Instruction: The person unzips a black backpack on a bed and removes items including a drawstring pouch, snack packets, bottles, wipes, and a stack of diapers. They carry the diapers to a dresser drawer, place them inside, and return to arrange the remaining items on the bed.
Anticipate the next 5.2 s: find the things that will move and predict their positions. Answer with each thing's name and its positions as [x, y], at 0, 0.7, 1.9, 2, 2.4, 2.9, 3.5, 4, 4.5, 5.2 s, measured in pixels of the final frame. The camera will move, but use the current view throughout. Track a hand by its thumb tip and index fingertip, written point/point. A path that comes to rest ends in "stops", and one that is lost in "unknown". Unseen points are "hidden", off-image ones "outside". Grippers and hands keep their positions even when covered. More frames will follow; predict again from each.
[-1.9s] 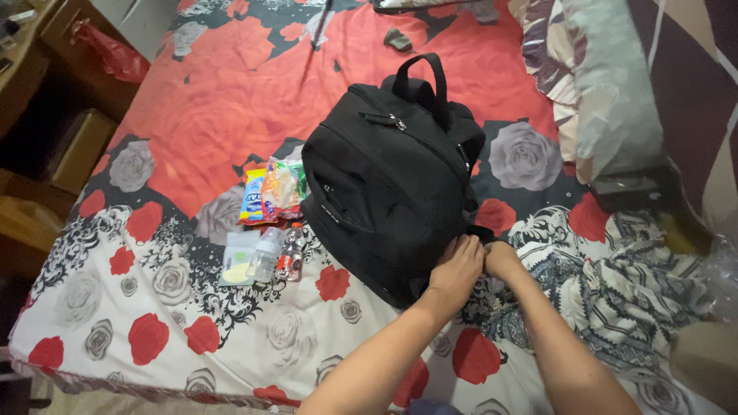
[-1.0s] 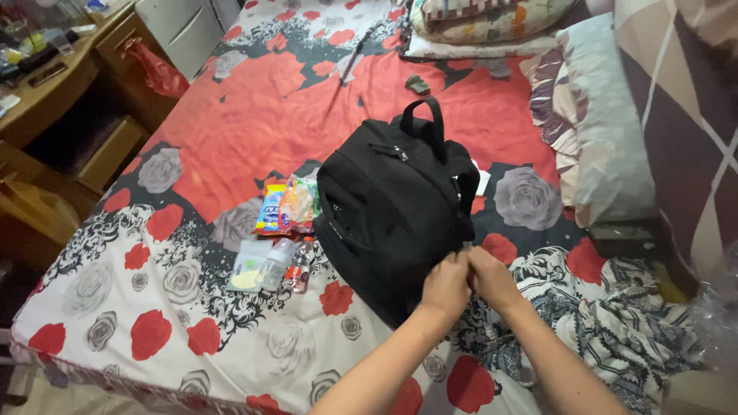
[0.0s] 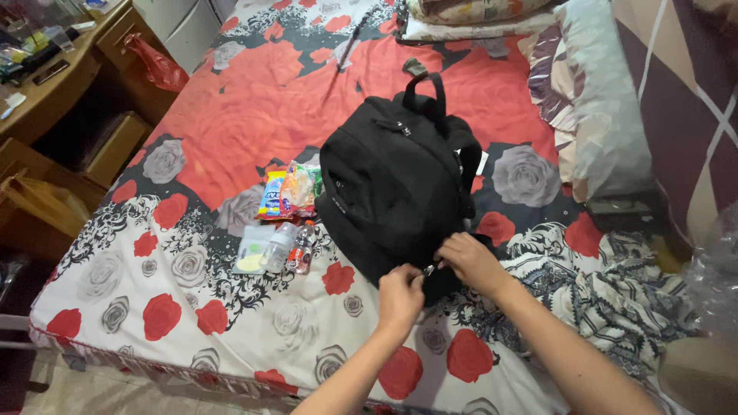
black backpack: [395, 196] [403, 195] [389, 179] [399, 184] [408, 187] [425, 209] [415, 188] [422, 207] [421, 204] [348, 174]
left hand: [419, 277]/[420, 274] [438, 318]/[428, 317] [381, 138]/[377, 117] [397, 136]/[395, 116] [374, 123]/[376, 115] [363, 174]/[362, 177] [399, 146]/[407, 144] [410, 191]/[400, 190] [406, 179]/[410, 171] [265, 112]/[256, 94]
right hand: [445, 264]/[439, 257] [455, 248]/[455, 236] [423, 143]/[425, 113] [413, 145]/[418, 120] [464, 111]/[470, 108] [483, 174]/[484, 178] [446, 138]/[441, 137] [420, 156]/[432, 139] [433, 167]/[430, 157] [318, 26]/outside

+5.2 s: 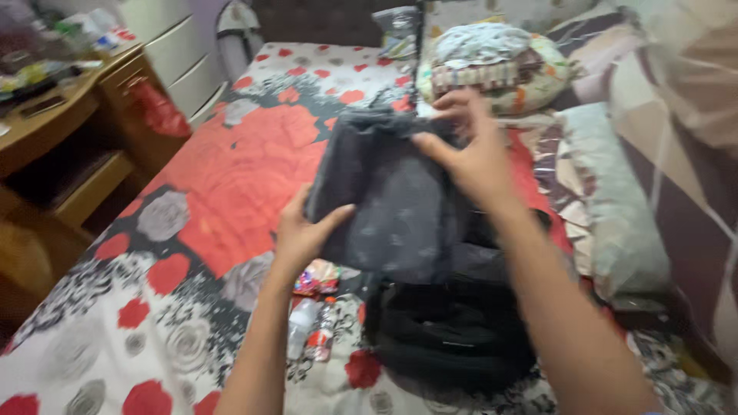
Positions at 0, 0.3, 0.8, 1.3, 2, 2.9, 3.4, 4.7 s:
black backpack: [452, 317] [452, 317] [452, 317] [452, 317] [484, 296] [466, 297] [470, 301] [478, 303]
gray drawstring pouch: [386, 196] [274, 242] [239, 272] [229, 277] stops
left hand: [348, 211]/[334, 189] [245, 241]/[235, 233] [223, 280]/[193, 257] [289, 258]/[290, 244] [418, 212]/[420, 205] [397, 237]/[386, 238] [449, 213]/[443, 220] [387, 274]/[381, 276]
right hand: [423, 145]/[442, 112] [295, 264]/[314, 236] [251, 280]/[275, 260] [284, 270]/[286, 253] [537, 262]/[530, 255] [539, 257]/[536, 271] [496, 223]/[497, 235] [383, 280]/[390, 274]

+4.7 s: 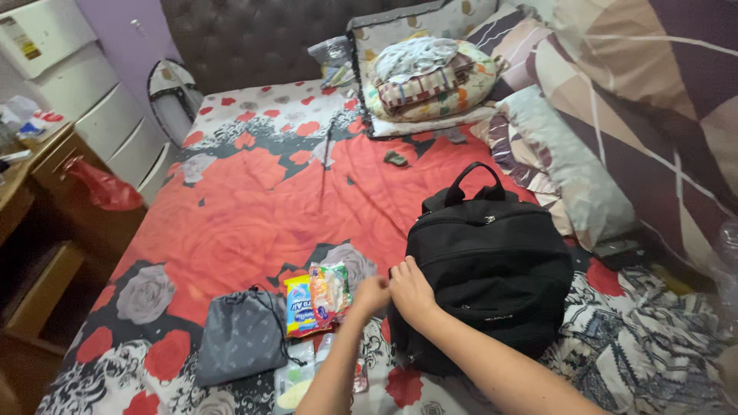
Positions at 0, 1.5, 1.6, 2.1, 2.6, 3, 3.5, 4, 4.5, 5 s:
black backpack: [487, 282] [468, 284] [465, 285] [473, 287] [472, 283] [469, 279] [469, 279] [469, 279] [482, 282] [466, 298]
long black wallet: hidden hidden hidden hidden hidden [485, 250] [263, 356] [232, 414] outside outside
left hand: [398, 281]/[392, 285] [500, 305]/[489, 292] [522, 305]/[512, 286] [522, 366]/[518, 348] [507, 311]/[504, 303] [482, 279]/[464, 242] [244, 354]/[238, 352] outside [436, 288]/[443, 282] [460, 342]/[465, 343]
right hand: [396, 288]/[399, 281] [547, 253]/[542, 254] [540, 255]/[536, 256] [544, 264]/[538, 261] [490, 304]/[473, 274] [520, 242]/[499, 206] [280, 365]/[288, 347] [260, 403]/[253, 380] [473, 278]/[466, 288] [449, 332]/[424, 290]

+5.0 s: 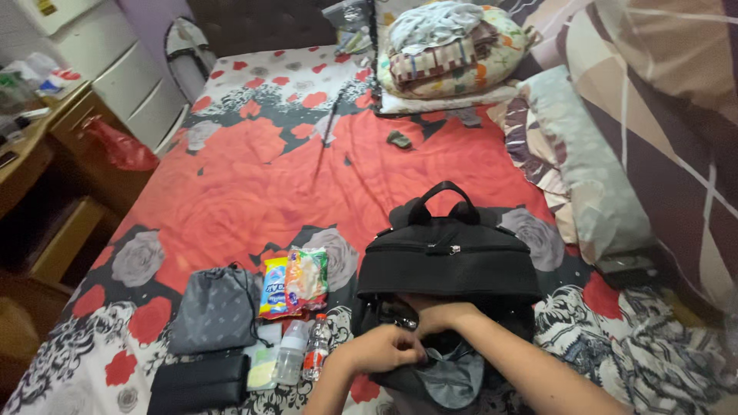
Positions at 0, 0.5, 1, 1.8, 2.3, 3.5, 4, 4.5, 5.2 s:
black backpack: [447, 300] [459, 278] [459, 278] [459, 278] [459, 278] [444, 312] [451, 321] [462, 309] [438, 280]
clear lettered cosmetic pouch: [398, 315] [401, 301] [332, 269] [211, 303] stops
left hand: [414, 356]/[421, 356] [401, 321]/[383, 277] [308, 276]/[275, 237] [182, 309]/[191, 313] [214, 301]/[203, 307] [420, 327]/[419, 308] [418, 314]/[415, 289] [418, 305]/[416, 274] [399, 284]/[397, 237]
right hand: [410, 340]/[393, 292] [428, 310]/[425, 289] [293, 206]/[297, 184] [236, 334]/[238, 300] [243, 328]/[240, 309] [438, 339]/[434, 318] [438, 316]/[439, 305] [443, 308]/[447, 294] [433, 246]/[412, 196]

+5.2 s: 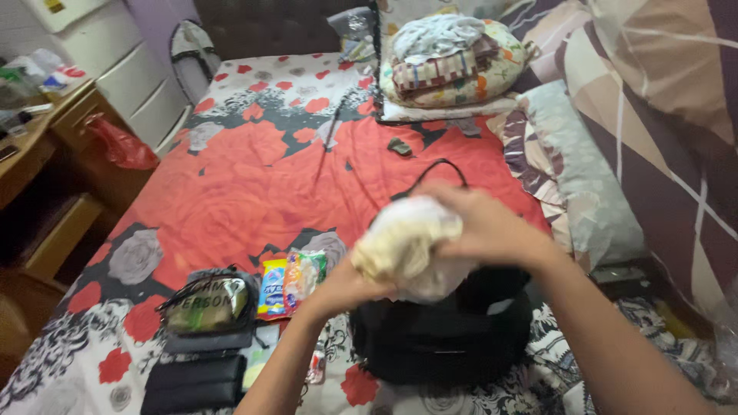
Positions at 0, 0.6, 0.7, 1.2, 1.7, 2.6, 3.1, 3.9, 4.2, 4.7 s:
black backpack: [447, 311] [447, 311] [447, 311] [447, 311] [457, 299] [449, 313] [456, 289] stops
stack of cream and white cloth diapers: [413, 248] [258, 335] [251, 351] [220, 360] [214, 363] stops
white and yellow wipes packet: hidden hidden hidden hidden [434, 309] [434, 330] [374, 288] [292, 341] [287, 317] [281, 281]
left hand: [401, 288]/[399, 242] [244, 346]/[237, 335] [235, 359]/[229, 349] [212, 354]/[177, 345] [413, 335]/[413, 343] [405, 365]/[412, 348] [363, 320]/[353, 292] [283, 350]/[268, 340] [271, 324]/[258, 312] [283, 304]/[279, 282]
right hand: [434, 251]/[415, 202] [260, 324]/[279, 293] [247, 346]/[268, 314] [241, 349]/[248, 325] [478, 344]/[474, 332] [440, 326]/[445, 309] [403, 294]/[395, 274] [314, 351]/[317, 321] [309, 328]/[311, 301] [288, 298]/[293, 282]

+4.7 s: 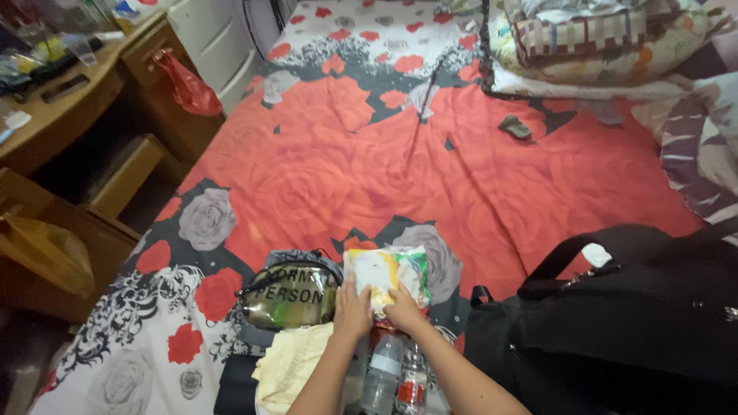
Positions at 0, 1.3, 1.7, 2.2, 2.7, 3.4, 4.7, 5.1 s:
black backpack: [617, 329] [609, 350] [609, 350] [618, 351] [618, 351] [618, 351] [599, 349] [584, 351]
small white and orange bottle: hidden hidden hidden outside [410, 367] [362, 359] outside outside
left hand: [371, 306]/[369, 280] [535, 402]/[524, 385] [526, 393]/[532, 360] [565, 383]/[583, 355] [418, 356]/[413, 334] [359, 364]/[358, 364] outside outside
right hand: [380, 303]/[384, 282] outside/[566, 403] [558, 407]/[544, 383] outside/[592, 396] [420, 338]/[413, 321] [350, 360]/[351, 352] [733, 378]/outside [725, 377]/[716, 369]

